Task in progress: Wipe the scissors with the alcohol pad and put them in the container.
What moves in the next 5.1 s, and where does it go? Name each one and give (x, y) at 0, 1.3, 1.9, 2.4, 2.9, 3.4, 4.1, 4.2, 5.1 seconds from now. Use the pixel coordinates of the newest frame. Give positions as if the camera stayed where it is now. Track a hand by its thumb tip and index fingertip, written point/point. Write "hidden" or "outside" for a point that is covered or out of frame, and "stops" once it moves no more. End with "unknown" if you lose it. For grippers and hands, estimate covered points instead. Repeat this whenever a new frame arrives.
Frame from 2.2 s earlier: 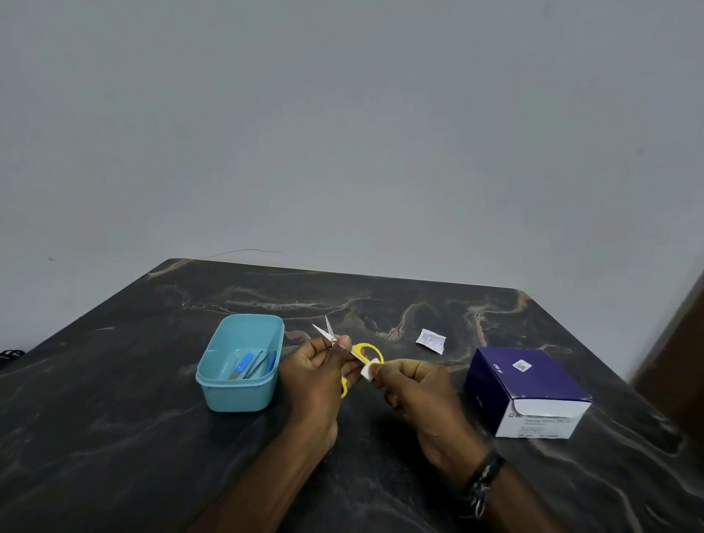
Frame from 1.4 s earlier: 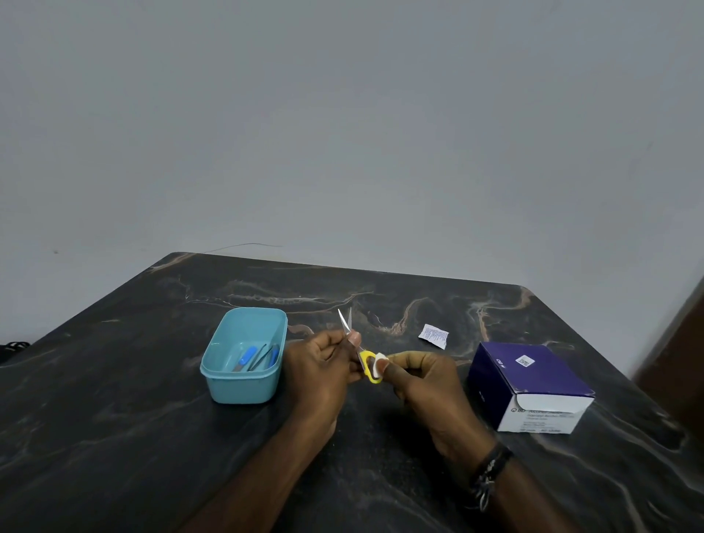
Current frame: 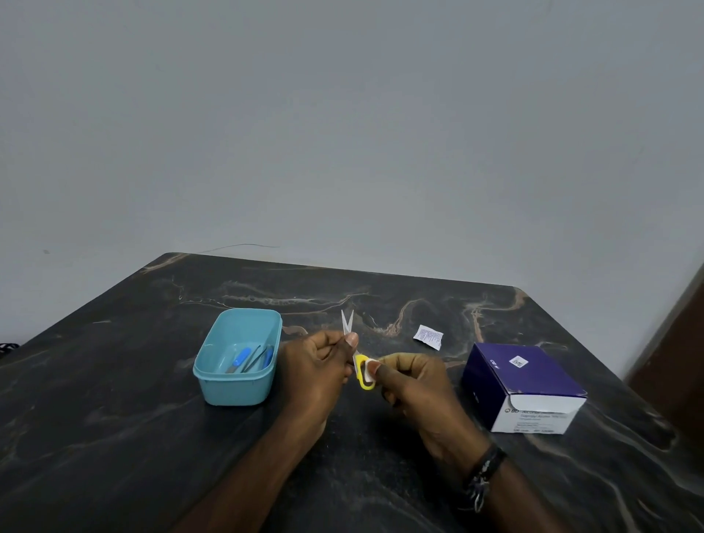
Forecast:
small yellow-handled scissors: (356, 354) (376, 368) (384, 366) (391, 370) (390, 372) (392, 373) (358, 323) (330, 293) (242, 365)
white alcohol pad: (370, 369) (375, 372) (388, 352) (402, 342) (403, 341) (405, 339) (440, 325) (438, 323) (426, 328)
left hand: (353, 333)/(350, 337) (371, 352)/(390, 348) (393, 376)/(400, 356) (398, 381)/(405, 362) (398, 383)/(403, 364) (400, 383)/(407, 368) (359, 314)/(367, 321) (334, 279)/(336, 277) (246, 335)/(235, 318)
right hand: (369, 362)/(365, 380) (376, 362)/(369, 375) (389, 347)/(382, 355) (401, 338)/(394, 345) (403, 337)/(394, 345) (404, 335)/(397, 343) (440, 320)/(433, 325) (437, 319)/(430, 324) (430, 323)/(422, 328)

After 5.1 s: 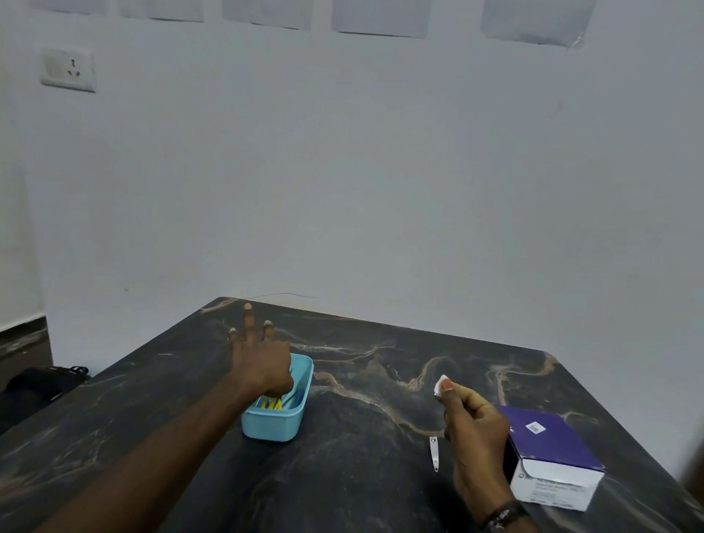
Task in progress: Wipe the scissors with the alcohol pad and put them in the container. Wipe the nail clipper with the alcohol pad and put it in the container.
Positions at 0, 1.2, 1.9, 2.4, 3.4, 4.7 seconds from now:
white alcohol pad: (441, 385) (459, 380) (419, 393) (384, 424) (395, 381) (385, 389)
silver nail clipper: (435, 452) hidden (373, 409) (371, 416) (377, 402) (379, 404)
left hand: (283, 376)/(275, 360) (437, 426)/(433, 423) (367, 397)/(372, 392) (382, 406)/(381, 397) (381, 404)/(384, 403) (384, 402)/(381, 371)
right hand: (445, 380)/(438, 384) (463, 375)/(455, 382) (421, 389)/(416, 393) (384, 418)/(377, 426) (396, 376)/(391, 382) (386, 388)/(380, 391)

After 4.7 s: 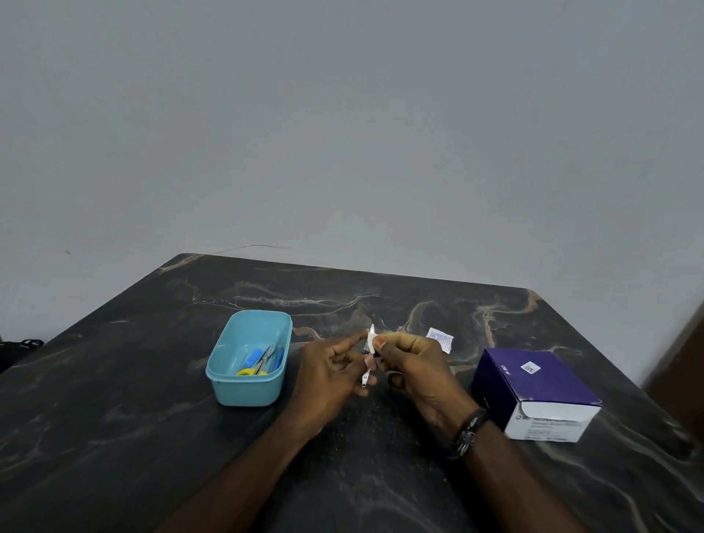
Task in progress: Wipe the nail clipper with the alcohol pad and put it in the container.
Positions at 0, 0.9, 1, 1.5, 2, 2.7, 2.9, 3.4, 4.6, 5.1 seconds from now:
white alcohol pad: (373, 342) (379, 337) (377, 337) (373, 341) (372, 343) (384, 338) (388, 333) (366, 354) (373, 344) (367, 354)
silver nail clipper: (368, 360) (371, 363) (371, 362) (369, 361) (370, 364) (376, 367) (374, 346) (351, 326) (371, 344) (372, 348)
left hand: (373, 356)/(367, 323) (374, 360)/(362, 330) (373, 360)/(362, 330) (371, 358)/(362, 331) (376, 360)/(373, 338) (382, 367)/(373, 347) (369, 352)/(357, 330) (356, 333)/(347, 320) (372, 347)/(375, 319) (367, 370)/(372, 325)
right hand: (374, 341)/(367, 345) (374, 338)/(373, 348) (371, 340)/(370, 350) (368, 342)/(365, 350) (365, 345)/(366, 352) (380, 335)/(379, 347) (383, 332)/(384, 344) (361, 355)/(360, 362) (375, 339)/(365, 345) (370, 346)/(368, 356)

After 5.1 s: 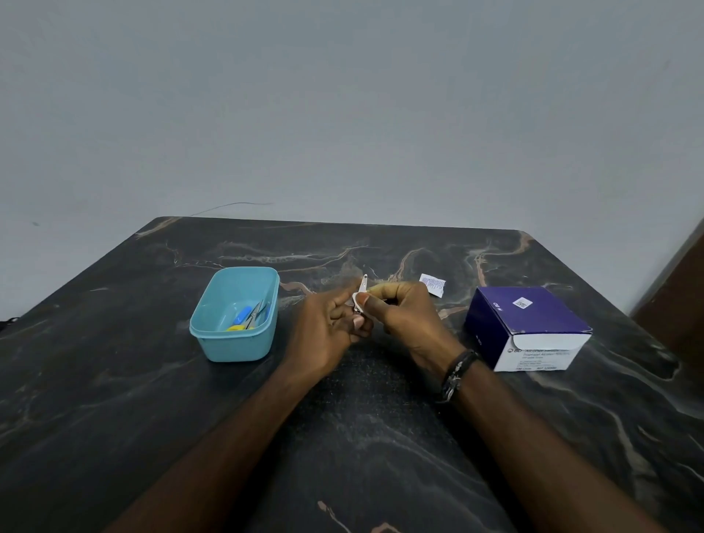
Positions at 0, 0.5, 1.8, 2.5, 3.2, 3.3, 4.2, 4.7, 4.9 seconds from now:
white alcohol pad: (357, 301) (365, 290) (365, 289) (382, 274) (360, 303) (370, 291) (362, 293) (375, 286) (374, 282)
silver nail clipper: (362, 296) (365, 299) (365, 308) (368, 290) (327, 285) (332, 290) (361, 303) stops
left hand: (358, 317)/(360, 272) (364, 318)/(359, 268) (360, 327)/(354, 254) (365, 302)/(358, 286) (321, 268)/(333, 266) (325, 269)/(337, 267) (361, 307)/(374, 278) (362, 312)/(368, 285) (362, 309)/(370, 298)
right hand: (360, 293)/(359, 303) (366, 284)/(365, 299) (364, 285)/(360, 300) (380, 271)/(377, 280) (361, 300)/(360, 307) (372, 288)/(369, 295) (365, 287)/(363, 307) (376, 281)/(374, 293) (378, 276)/(374, 292)

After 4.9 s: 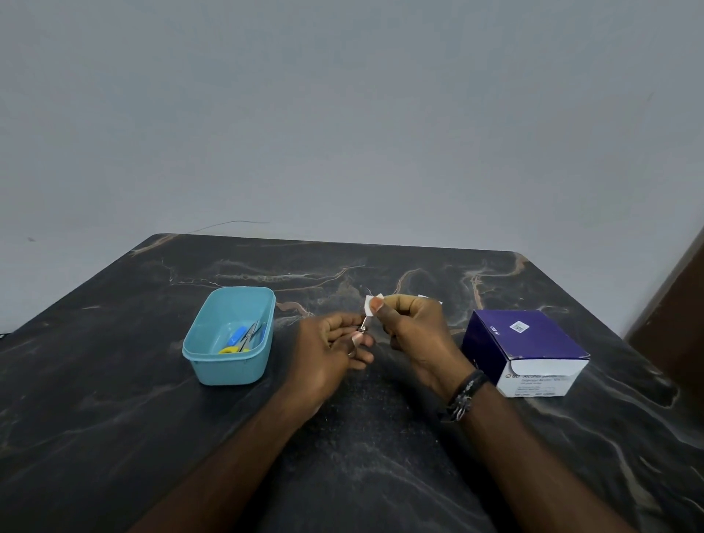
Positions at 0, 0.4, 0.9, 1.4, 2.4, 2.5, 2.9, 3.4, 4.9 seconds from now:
white alcohol pad: (371, 304) (350, 318) (366, 302) (363, 306) (354, 327) (353, 329) (371, 338) hidden (352, 337)
silver nail clipper: (363, 325) (335, 327) (341, 333) (341, 332) (349, 321) (347, 319) (358, 330) (341, 332) (344, 325)
left hand: (358, 332)/(367, 320) (336, 315)/(337, 304) (342, 314)/(346, 310) (350, 322)/(347, 310) (349, 323)/(349, 302) (346, 321)/(347, 299) (353, 333)/(353, 314) (342, 327)/(340, 318) (344, 317)/(347, 307)
right hand: (375, 298)/(371, 315) (350, 313)/(348, 314) (373, 294)/(366, 301) (370, 297)/(362, 306) (354, 320)/(349, 333) (353, 321)/(348, 336) (367, 333)/(372, 347) (352, 324)/(363, 335) (354, 327)/(346, 339)

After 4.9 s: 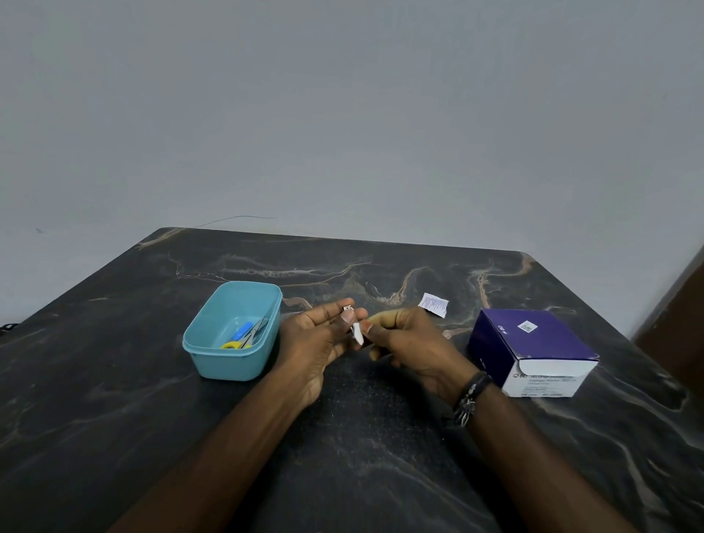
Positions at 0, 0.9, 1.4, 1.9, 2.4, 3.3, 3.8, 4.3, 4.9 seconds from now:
white alcohol pad: (359, 333) (360, 327) (357, 333) (368, 310) (377, 308) (373, 317) (361, 325) (365, 319) (367, 324)
silver nail clipper: (351, 321) (362, 334) (357, 314) (357, 322) (369, 322) (356, 311) (353, 314) (361, 326) (362, 334)
left hand: (352, 313)/(354, 303) (358, 314)/(364, 311) (356, 308)/(361, 314) (357, 311)/(364, 318) (367, 328)/(375, 333) (355, 308)/(356, 307) (353, 304)/(361, 305) (360, 319)/(365, 312) (362, 323)/(364, 315)
right hand: (361, 323)/(353, 336) (358, 319)/(352, 332) (358, 322)/(354, 335) (375, 301)/(367, 310) (378, 300)/(373, 310) (371, 315)/(367, 323) (363, 319)/(360, 326) (368, 314)/(364, 317) (368, 317)/(368, 326)

